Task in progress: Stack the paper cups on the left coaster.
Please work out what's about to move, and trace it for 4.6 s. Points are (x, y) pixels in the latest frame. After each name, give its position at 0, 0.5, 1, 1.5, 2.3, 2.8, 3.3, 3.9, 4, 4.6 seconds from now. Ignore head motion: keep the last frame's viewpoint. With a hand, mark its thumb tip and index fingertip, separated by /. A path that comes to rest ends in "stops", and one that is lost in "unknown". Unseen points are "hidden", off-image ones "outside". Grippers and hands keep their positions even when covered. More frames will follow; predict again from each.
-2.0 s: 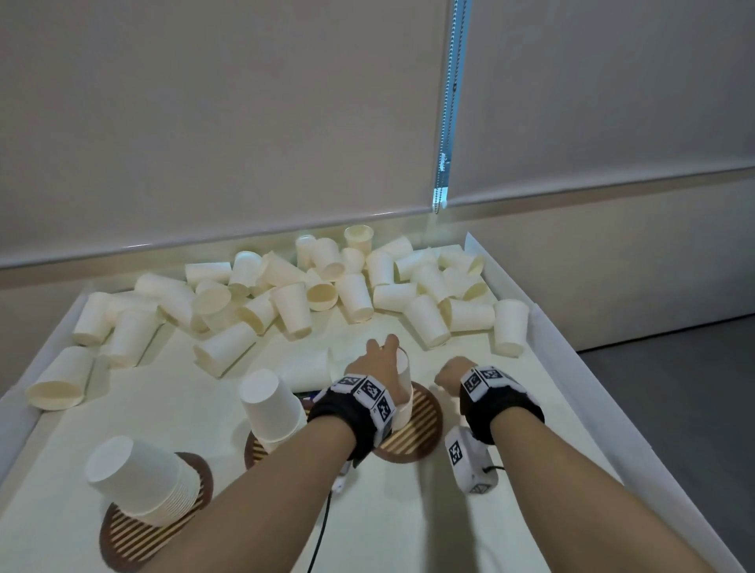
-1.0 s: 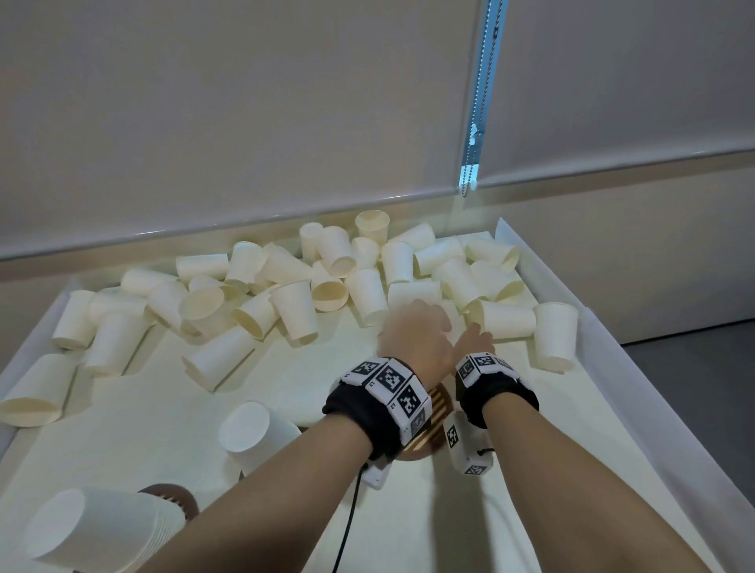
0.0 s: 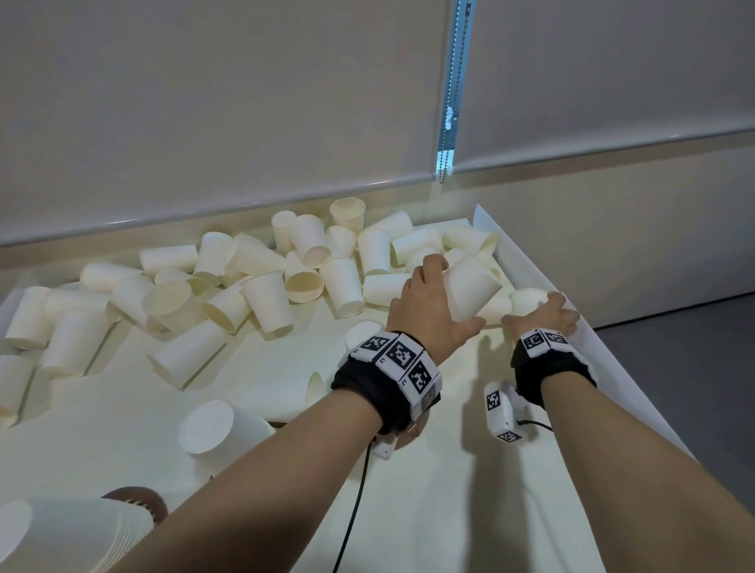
white paper cup: (470, 287) (463, 282) (462, 373) hidden hidden hidden hidden hidden hidden hidden
white paper cup: (528, 304) (527, 311) (533, 344) (430, 304) (377, 346) (378, 355) stops
white paper cup: (495, 308) (495, 308) (495, 308) (495, 308) (524, 382) (471, 304) (377, 297) (374, 275) (376, 276) (368, 271)
white paper cup: (289, 393) (289, 393) (289, 393) (289, 393) (289, 393) (289, 393) (289, 393) (289, 393) (262, 381) (278, 298)
left hand: (481, 317)/(445, 267) (476, 310)/(446, 257) (441, 401)/(433, 293) (455, 404)/(411, 257) (407, 377)/(369, 330) (345, 356)/(327, 313) (238, 426)/(241, 394) (296, 395)/(322, 359) (292, 399)/(309, 372) (234, 275)/(253, 301)
right hand: (506, 321)/(548, 301) (527, 328)/(554, 342) (582, 329)/(555, 352) (418, 274)/(419, 269) (502, 400)/(547, 373) (445, 300)/(491, 295) (338, 289)/(393, 259) (358, 251)/(391, 261) (363, 251)/(392, 261) (319, 257)/(396, 225)

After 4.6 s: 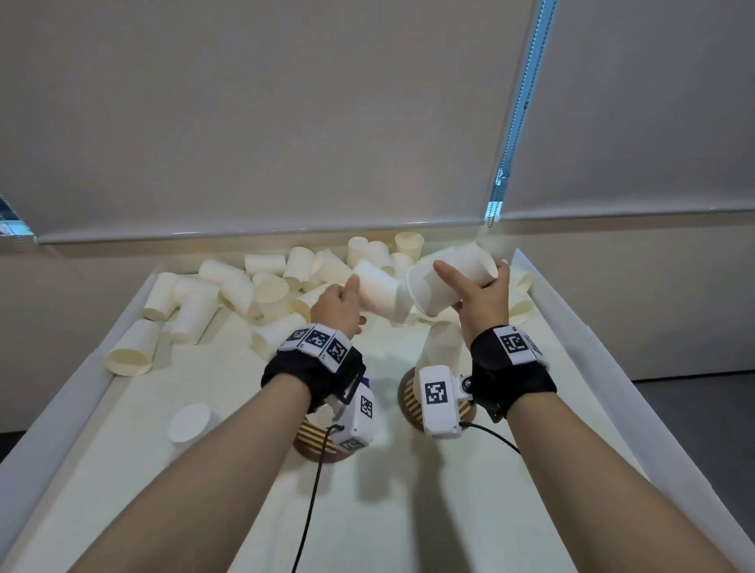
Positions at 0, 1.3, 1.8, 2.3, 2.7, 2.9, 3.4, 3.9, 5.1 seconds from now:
white paper cup: (452, 278) (317, 364) (312, 367) (312, 367) (312, 367) (312, 367) (312, 367) (312, 367) hidden
white paper cup: (276, 334) (276, 334) (276, 334) (276, 334) (276, 334) (291, 323) (294, 304) (289, 285) (317, 369)
white paper cup: (342, 305) (342, 305) (342, 305) (342, 305) (342, 305) (337, 306) (354, 360) hidden hidden
left hand: (353, 273)/(357, 294) (317, 386)/(313, 334) (223, 400)/(205, 375) (226, 395)/(222, 373) (288, 340)/(266, 332) (289, 342)/(275, 321) (305, 326)/(276, 309) (306, 300)/(274, 281) (293, 379)/(296, 361)
right hand: (430, 262)/(473, 250) (335, 384)/(339, 355) (361, 370)/(353, 363) (357, 337)/(350, 330) (340, 300)/(347, 283) (338, 301)/(337, 274) (347, 308)/(345, 299) (347, 350)/(355, 338) (353, 319)/(352, 324)

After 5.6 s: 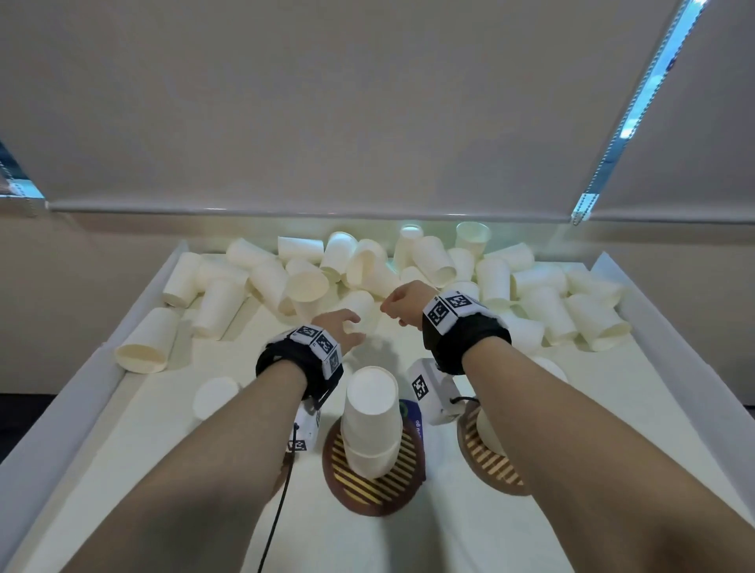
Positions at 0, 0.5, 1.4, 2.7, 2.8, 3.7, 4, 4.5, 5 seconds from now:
white paper cup: (357, 311) (363, 306) (389, 287) (426, 444) (452, 458) (663, 489) (688, 466) (703, 424) (717, 433)
stack of white paper cups: (372, 437) (372, 437) (372, 437) (417, 474) (440, 485) (617, 513) (641, 491) (658, 451) (673, 459)
stack of white paper cups: (492, 431) (492, 431) (492, 431) (492, 431) (492, 431) (492, 431) (492, 431) (602, 381) (626, 371)
round striped wooden coaster: (374, 468) (374, 468) (374, 468) (402, 507) (421, 520) (571, 533) (610, 527) (623, 490) (632, 490)
round striped wooden coaster: (498, 452) (498, 452) (498, 452) (498, 452) (498, 452) (498, 452) (498, 452) (572, 397) (603, 393)
left hand: (363, 333)/(356, 318) (359, 267)/(360, 270) (346, 246)/(360, 265) (424, 517)/(415, 432) (445, 529)/(435, 444) (527, 537)/(517, 514) (543, 463)/(552, 456) (533, 456)/(551, 415) (557, 431)/(557, 389)
right hand: (380, 309)/(381, 316) (371, 337)/(377, 302) (371, 316)/(398, 248) (405, 493)/(412, 425) (433, 522)/(435, 441) (621, 528)/(641, 460) (631, 500)/(673, 458) (640, 458)/(693, 426) (646, 470)/(697, 433)

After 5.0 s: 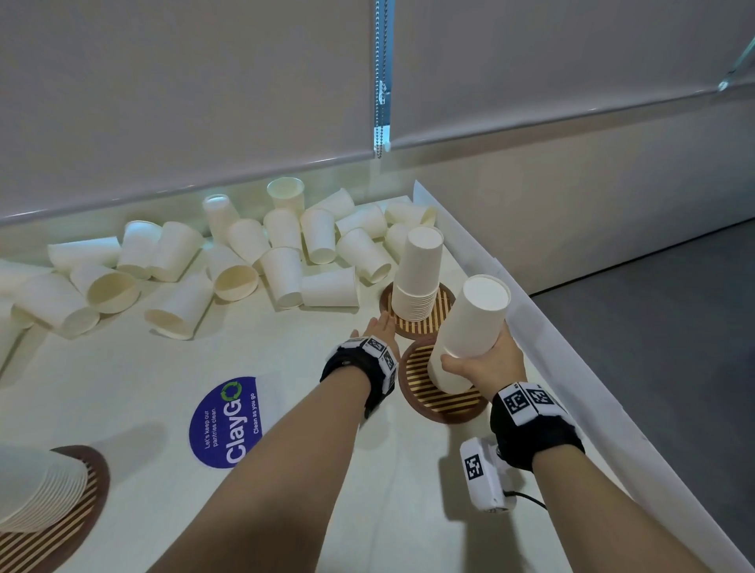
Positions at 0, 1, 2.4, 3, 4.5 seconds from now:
white paper cup: (231, 273) (231, 273) (231, 273) (231, 273) (214, 270)
stack of white paper cups: (35, 488) (35, 488) (199, 455) (349, 340) (334, 342)
round striped wooden coaster: (47, 526) (47, 526) (224, 487) (354, 414) hidden
left hand: (388, 354)/(387, 316) (209, 357)/(218, 342) (210, 442)/(187, 399) (363, 343)/(337, 313) (91, 285)/(112, 280)
right hand: (439, 362)/(475, 316) (409, 426)/(456, 409) (271, 504)/(285, 440) (331, 379)/(358, 338) (202, 285)/(202, 268)

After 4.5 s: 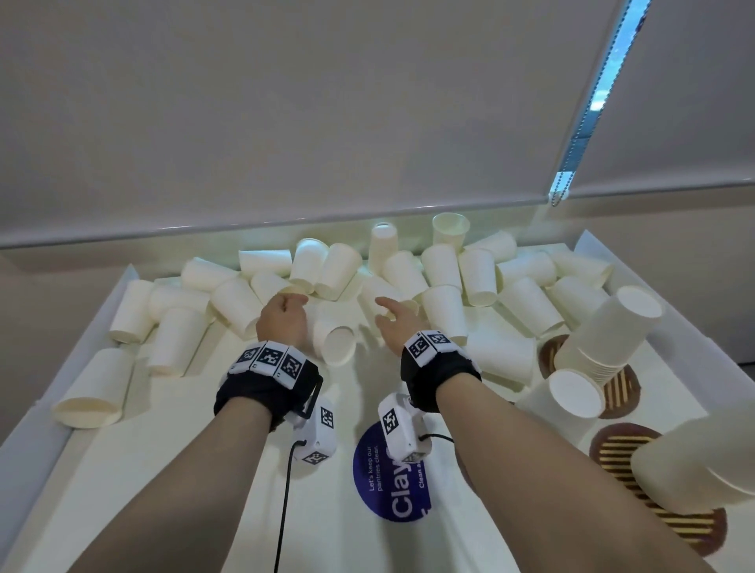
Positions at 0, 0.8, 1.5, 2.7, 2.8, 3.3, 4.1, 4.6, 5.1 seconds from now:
white paper cup: (334, 337) (334, 337) (334, 337) (334, 337) (334, 337) (366, 372) (360, 334) (348, 317) (534, 294)
white paper cup: (379, 298) (366, 318) (312, 301) hidden hidden hidden hidden hidden hidden
white paper cup: (405, 274) (405, 274) (393, 333) hidden hidden hidden hidden hidden hidden
white paper cup: (501, 354) (501, 354) (501, 354) (501, 354) (501, 354) (501, 354) (453, 347) (423, 343) (537, 346)
left hand: (293, 300)/(305, 296) (379, 297)/(366, 309) (351, 286)/(266, 276) (471, 357)/(494, 330) (407, 360)/(417, 332) (369, 389)/(355, 350) (351, 301)/(333, 320) (352, 300)/(314, 308) (581, 319)/(527, 262)
right hand: (382, 315)/(378, 297) (344, 356)/(365, 319) (441, 374)/(427, 344) (580, 362)/(567, 378) (580, 362)/(565, 383) (551, 293)/(534, 293) (484, 336)/(517, 325) (464, 333)/(471, 319) (589, 276)/(571, 299)

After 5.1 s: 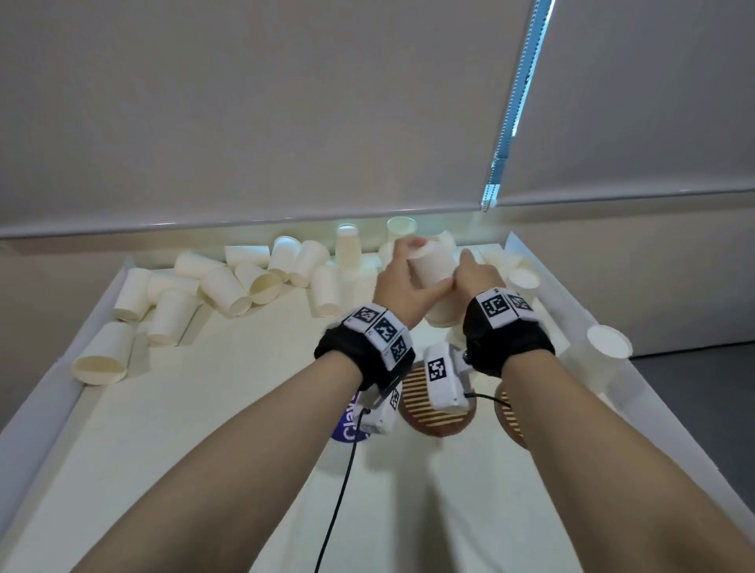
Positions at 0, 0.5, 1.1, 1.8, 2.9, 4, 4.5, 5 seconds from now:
white paper cup: (432, 265) (463, 344) (461, 334) (461, 334) (461, 334) hidden hidden hidden
white paper cup: (326, 289) (326, 289) (326, 289) (296, 263) (311, 254) (466, 321) hidden hidden
white paper cup: (258, 282) (258, 282) (258, 282) (258, 282) (271, 269) (449, 271) (453, 337) (465, 326)
left hand: (455, 277)/(426, 243) (466, 349)/(477, 313) (330, 302)/(329, 301) (319, 308)/(322, 298) (302, 276)/(272, 270) (475, 281)/(454, 236) (446, 329)/(456, 319) (250, 299)/(246, 285)
right hand: (473, 255)/(470, 274) (476, 302)/(463, 319) (360, 270)/(355, 281) (333, 278)/(343, 266) (361, 271)/(354, 256) (479, 294)/(480, 293) (477, 264)/(463, 258) (334, 262)/(329, 267)

